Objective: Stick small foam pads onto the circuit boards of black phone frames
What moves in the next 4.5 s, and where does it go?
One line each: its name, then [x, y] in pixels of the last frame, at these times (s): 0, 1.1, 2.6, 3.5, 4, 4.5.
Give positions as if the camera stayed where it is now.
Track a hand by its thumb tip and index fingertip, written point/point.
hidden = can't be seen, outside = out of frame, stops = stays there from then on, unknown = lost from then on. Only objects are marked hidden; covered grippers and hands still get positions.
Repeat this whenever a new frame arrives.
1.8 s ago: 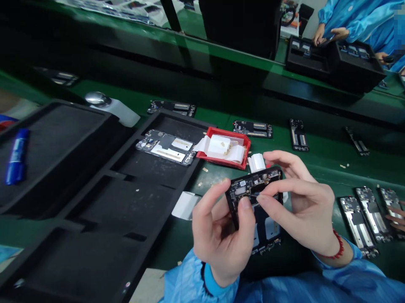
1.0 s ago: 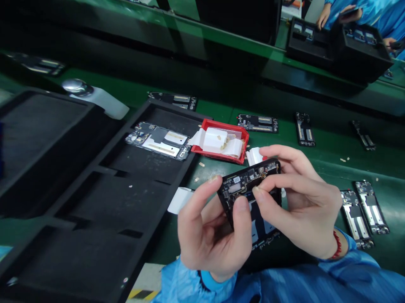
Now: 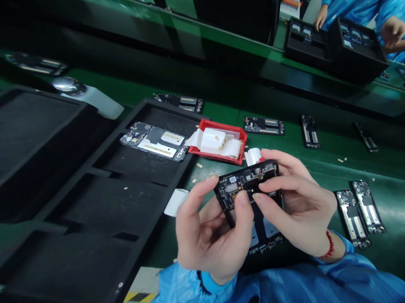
black phone frame: [252, 208] [304, 128] [333, 136] stops
black phone frame: [265, 126] [265, 126] [249, 192] [227, 212] [235, 218] [244, 212]
left hand: [239, 184]/[219, 180] [223, 173]/[200, 152] [224, 189]/[237, 181] [198, 187]/[206, 181] [219, 193]/[203, 177] [227, 196]/[206, 185]
right hand: [255, 195]/[257, 197] [307, 113]/[309, 109] [235, 184]/[230, 188] [227, 135]/[226, 141] [262, 162]/[260, 169] [244, 194]/[249, 207]

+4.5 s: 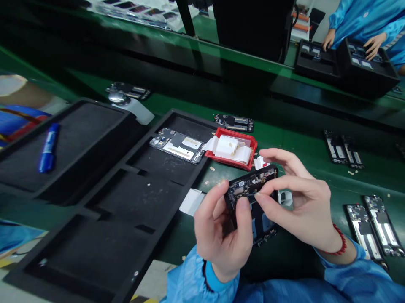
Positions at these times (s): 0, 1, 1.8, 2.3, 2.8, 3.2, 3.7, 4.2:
black phone frame: [256, 206] [255, 202] [263, 200] [244, 205] [258, 207] stops
white backing strip of foam pads: [285, 198] hidden hidden [270, 204] [275, 215] [280, 217] [285, 222] [285, 220]
left hand: [241, 194]/[225, 182] [245, 190]/[227, 177] [257, 184]/[237, 156] [240, 190]/[242, 189] [260, 195]/[260, 198] [264, 198]/[264, 198] [267, 198]/[269, 199] [267, 198]/[269, 198]
right hand: [256, 193]/[260, 204] [255, 194]/[256, 200] [255, 176]/[266, 179] [273, 196]/[266, 189] [269, 203]/[269, 192] [275, 198]/[274, 198] [279, 194]/[277, 201] [279, 198]/[274, 198]

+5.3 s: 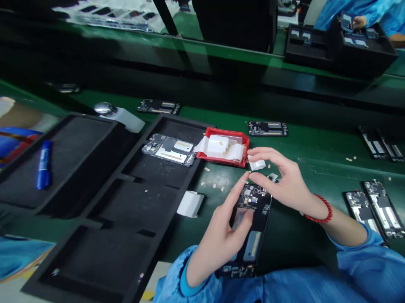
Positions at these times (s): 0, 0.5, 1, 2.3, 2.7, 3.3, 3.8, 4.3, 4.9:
black phone frame: [248, 229] [254, 225] [265, 207] [266, 192] [253, 191] [253, 189] [260, 182] [352, 128] [370, 134]
black phone frame: [268, 129] [268, 129] [268, 129] [268, 129] [268, 129] [268, 129] [268, 129] [268, 129] [286, 143]
left hand: [248, 207]/[246, 174] [257, 206]/[249, 170] [252, 195]/[277, 189] [259, 199]/[268, 172] [242, 204]/[251, 173] [231, 211]/[249, 184] [234, 189]/[244, 184] [239, 173]/[237, 160] [255, 172]/[241, 156]
right hand: [247, 177]/[245, 169] [256, 182]/[257, 191] [261, 195]/[268, 204] [263, 202]/[273, 213] [253, 209]/[253, 218] [257, 208]/[242, 214] [267, 213]/[264, 174] [344, 120]/[348, 115] [284, 166]/[291, 141]

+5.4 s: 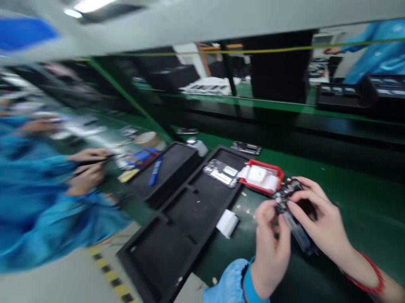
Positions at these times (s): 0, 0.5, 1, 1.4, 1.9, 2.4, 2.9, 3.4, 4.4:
black phone frame: [297, 215] [291, 218] [293, 220] [263, 233] [273, 234] [275, 227] [277, 224] [277, 221] hidden
left hand: [278, 215]/[275, 201] [280, 213]/[286, 217] [280, 215]/[288, 214] [248, 220]/[240, 207] [260, 208]/[254, 195] [265, 214]/[253, 194] [265, 215]/[253, 199] [267, 213]/[255, 197] unknown
right hand: [288, 202]/[289, 202] [285, 214]/[283, 208] [285, 210]/[282, 209] [267, 178]/[267, 182] [280, 170]/[275, 171] [275, 216]/[276, 218] [278, 214]/[278, 218] [278, 212]/[281, 215] [310, 214]/[301, 201]

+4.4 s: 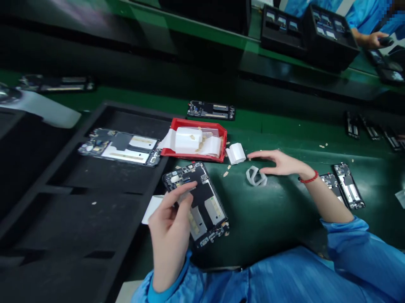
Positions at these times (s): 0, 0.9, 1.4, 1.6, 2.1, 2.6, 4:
black phone frame: hidden [227, 203] [229, 202] [231, 203] [226, 201] hidden [234, 199]
white backing strip of foam pads: [256, 177] [269, 204] [261, 209] [263, 209] [247, 189] hidden hidden
right hand: [259, 170]/[250, 160] [244, 185]/[245, 184] [247, 191]/[245, 193] [248, 192]/[248, 194] [251, 190]/[253, 194] [226, 202]/[229, 201] [230, 212]/[243, 217]

